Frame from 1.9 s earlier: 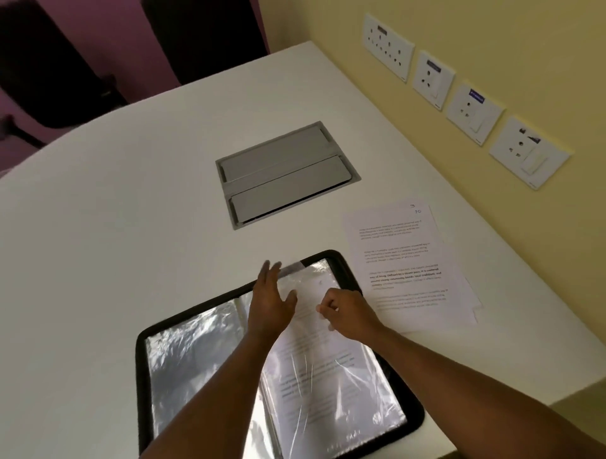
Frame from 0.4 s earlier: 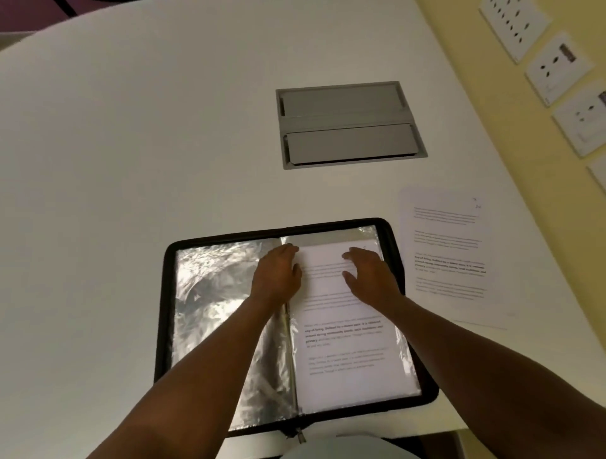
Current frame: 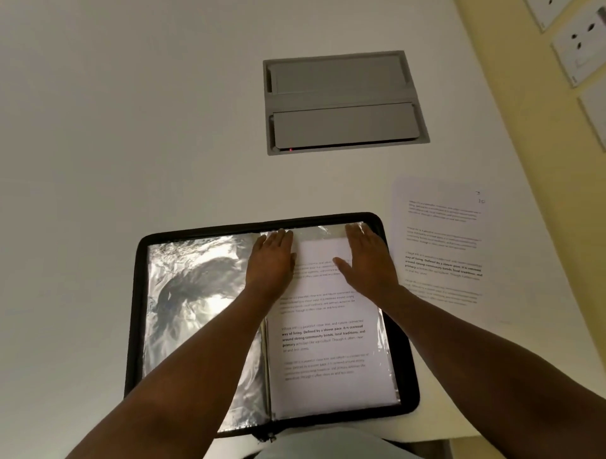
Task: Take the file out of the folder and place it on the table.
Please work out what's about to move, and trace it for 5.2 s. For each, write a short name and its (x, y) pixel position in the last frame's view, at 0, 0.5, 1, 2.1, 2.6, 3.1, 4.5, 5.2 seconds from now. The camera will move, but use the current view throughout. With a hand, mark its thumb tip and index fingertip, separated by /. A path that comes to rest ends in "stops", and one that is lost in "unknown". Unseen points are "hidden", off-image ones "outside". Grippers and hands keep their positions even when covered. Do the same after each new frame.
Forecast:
printed paper sheet: (329, 324) (329, 324) (329, 324) (326, 291) hidden hidden (442, 253) (442, 253)
clear plastic sleeve: (329, 317) (328, 317) (330, 315) (328, 315) hidden hidden (228, 337) (208, 341)
left hand: (292, 253)/(288, 230) (298, 243)/(299, 237) (299, 240)/(297, 237) (301, 241)/(300, 231) unknown
right hand: (336, 257)/(351, 223) (332, 244)/(330, 239) (309, 236)/(314, 234) (321, 220)/(322, 212) unknown

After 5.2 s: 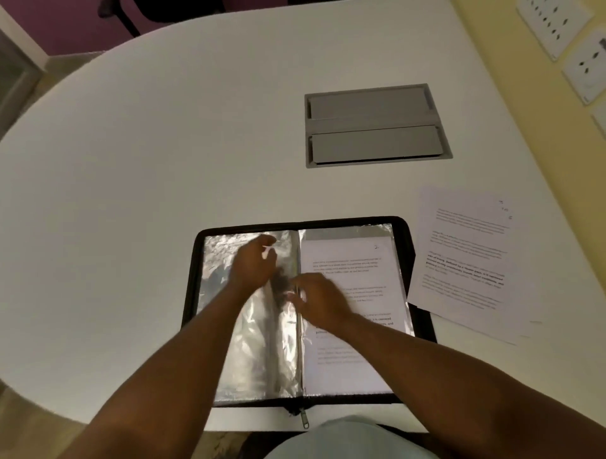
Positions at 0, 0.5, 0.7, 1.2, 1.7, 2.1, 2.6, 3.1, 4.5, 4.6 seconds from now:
printed paper sheet: (354, 310) (354, 310) (354, 310) (354, 310) (357, 313) (358, 306) (354, 129) (451, 133) (469, 260) (469, 260)
clear plastic sleeve: (251, 314) (248, 301) (248, 301) (248, 301) (248, 301) (248, 301) (248, 301) (248, 301) hidden hidden
clear plastic sleeve: (354, 305) (354, 305) (354, 305) (357, 300) (356, 304) (357, 302) (357, 302) (358, 312) (303, 307) (281, 310)
left hand: (272, 250)/(275, 242) (321, 249)/(321, 227) (319, 249)/(323, 231) (330, 234)/(329, 231) (323, 247)/(325, 246) (324, 243)/(328, 236) (340, 235)/(343, 215) (374, 247)/(375, 234) (286, 210)/(291, 206) (265, 214)/(271, 207)
right hand: (288, 295)/(290, 288) (359, 256)/(373, 227) (361, 260)/(367, 234) (357, 236)/(355, 236) (356, 240)/(352, 234) (352, 237)/(350, 228) (386, 86)/(387, 81) (532, 70)/(532, 83) (322, 288)/(327, 292) (299, 286)/(301, 279)

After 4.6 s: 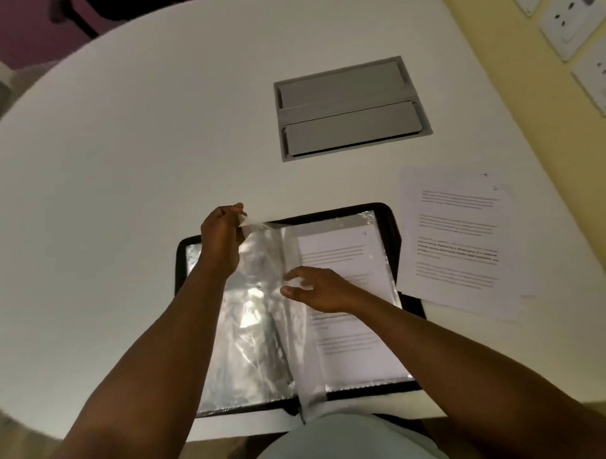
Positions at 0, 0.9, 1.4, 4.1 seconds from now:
printed paper sheet: (347, 308) (347, 308) (347, 308) (383, 107)
clear plastic sleeve: (270, 312) (235, 310) stops
left hand: (239, 219)/(244, 211) (261, 254)/(257, 240) (307, 255)/(297, 228) (317, 237)/(319, 222)
right hand: (281, 290)/(284, 281) (289, 279)/(288, 269) (351, 247)/(360, 216) (450, 35)/(446, 52)

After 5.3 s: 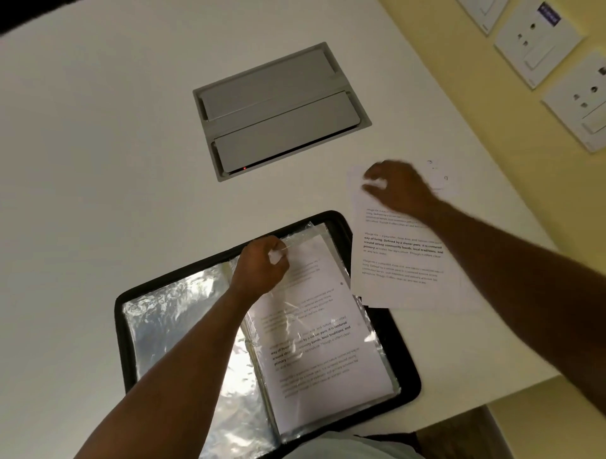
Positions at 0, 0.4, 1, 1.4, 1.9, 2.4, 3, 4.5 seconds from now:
clear plastic sleeve: (315, 328) (317, 327) (203, 376) (193, 366) stops
left hand: (286, 257)/(287, 253) (266, 255)/(273, 243) (145, 296)/(159, 288) (133, 355)/(104, 349) (249, 303)/(234, 274) (262, 284)/(247, 255) (260, 264)/(259, 260) (259, 267)/(262, 262)
right hand: (365, 188)/(367, 180) (322, 260)/(332, 242) (202, 332)/(198, 345) (140, 432)/(162, 414) (307, 274)/(314, 243) (302, 270)/(297, 237) (296, 247)/(295, 245) (302, 254)/(291, 234)

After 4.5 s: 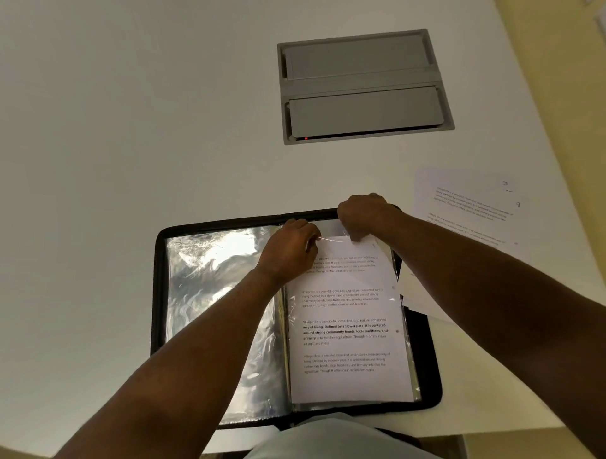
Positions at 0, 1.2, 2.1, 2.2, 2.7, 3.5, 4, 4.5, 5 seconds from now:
printed paper sheet: (348, 315) (370, 78) (459, 251) stops
clear plastic sleeve: (348, 310) (350, 312) (351, 314) (353, 315) (327, 309) (221, 332) (225, 322) stops
left hand: (313, 240)/(316, 236) (322, 246)/(318, 215) (336, 235)/(340, 226) (341, 233)/(348, 220) (312, 223)/(318, 217) (191, 309)/(182, 305) (211, 288)/(199, 268) (313, 253)/(304, 222) (310, 246)/(312, 247)
right hand: (356, 239)/(347, 217) outside (514, 195)/(515, 192) (512, 192)/(510, 192) (383, 273)/(381, 268) (178, 346)/(183, 345) (324, 282)/(329, 254) (346, 258)/(358, 223) (333, 243)/(340, 244)

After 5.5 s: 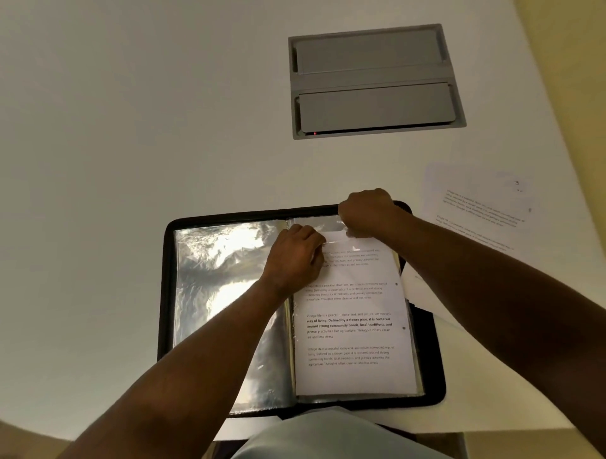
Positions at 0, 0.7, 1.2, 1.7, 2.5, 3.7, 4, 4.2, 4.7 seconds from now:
printed paper sheet: (352, 310) (352, 312) (350, 303) (353, 307) (349, 317) (346, 276) (337, 222) (338, 156) (430, 117)
left hand: (319, 249)/(320, 243) (319, 248)/(321, 242) (328, 245)/(329, 239) (332, 251)/(336, 244) (337, 239)/(333, 234) (332, 229)/(329, 224) (342, 219)/(345, 207) (339, 222)/(342, 201) (325, 266)/(318, 237)
right hand: (351, 227)/(350, 217) (355, 235)/(346, 212) (342, 209)/(337, 204) (359, 235)/(352, 215) (359, 247)/(358, 223) (343, 197)/(344, 191) (340, 153)/(342, 150) (354, 73)/(354, 72) (518, 50)/(525, 45)

